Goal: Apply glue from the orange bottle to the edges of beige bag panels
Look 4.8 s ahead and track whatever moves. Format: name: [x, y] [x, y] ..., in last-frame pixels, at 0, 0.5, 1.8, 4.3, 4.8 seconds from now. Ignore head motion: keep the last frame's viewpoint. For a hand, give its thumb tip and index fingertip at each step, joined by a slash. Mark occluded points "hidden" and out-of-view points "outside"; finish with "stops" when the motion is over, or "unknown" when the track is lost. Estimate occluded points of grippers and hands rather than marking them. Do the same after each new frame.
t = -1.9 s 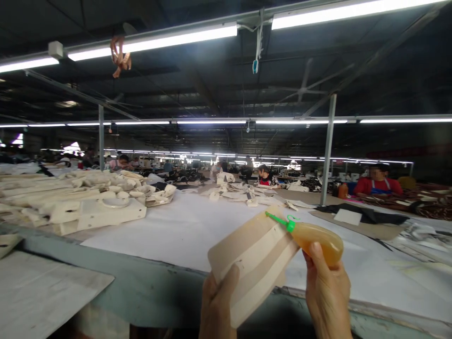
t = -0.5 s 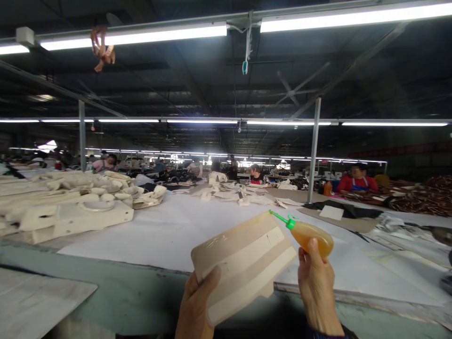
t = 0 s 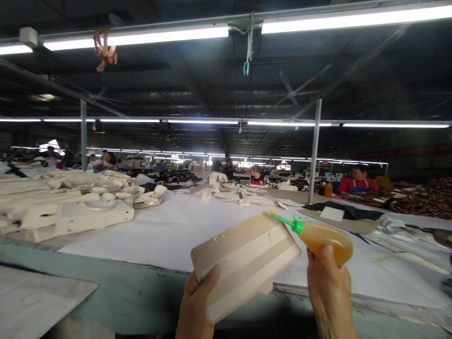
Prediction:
orange glue bottle with green nozzle: [323, 241] [302, 240] [355, 251] [335, 247] [383, 262]
left hand: [222, 262]/[219, 257] [223, 262]/[220, 257] [227, 264]/[232, 260] unknown
right hand: [325, 239]/[320, 234] [302, 240]/[302, 238] [360, 244]/[356, 240] [317, 235]/[298, 232] [398, 267]/[380, 257]

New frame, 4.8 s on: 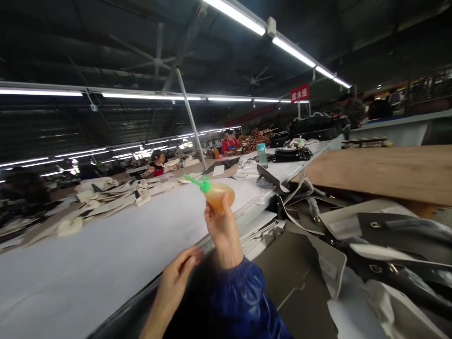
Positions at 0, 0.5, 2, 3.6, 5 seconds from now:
orange glue bottle with green nozzle: [218, 195] [253, 218] [298, 201] [155, 297] [162, 235]
left hand: [197, 253]/[198, 249] [247, 241]/[248, 243] [249, 243]/[253, 242] unknown
right hand: [223, 194]/[217, 192] [257, 215]/[249, 211] [303, 198]/[297, 195] [171, 283]/[154, 286] [165, 228]/[157, 232]

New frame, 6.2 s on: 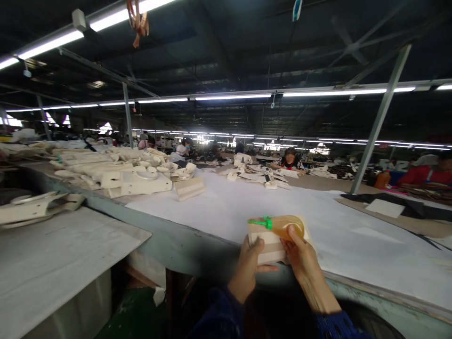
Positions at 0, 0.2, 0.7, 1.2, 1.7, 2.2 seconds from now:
orange glue bottle with green nozzle: [286, 227] [288, 228] [290, 235] [294, 241] [304, 239] [313, 217]
beige striped bag panel: [275, 241] [275, 242] [275, 248] [275, 248] [279, 253] [280, 226]
left hand: [262, 237]/[262, 232] [260, 232]/[261, 230] [267, 235]/[267, 237] [270, 240]/[270, 238] [275, 246]/[274, 244] [269, 219]/[268, 215]
right hand: [290, 225]/[286, 224] [292, 225]/[288, 224] [294, 234]/[292, 234] [298, 239]/[296, 237] [305, 239]/[299, 237] [317, 221]/[311, 216]

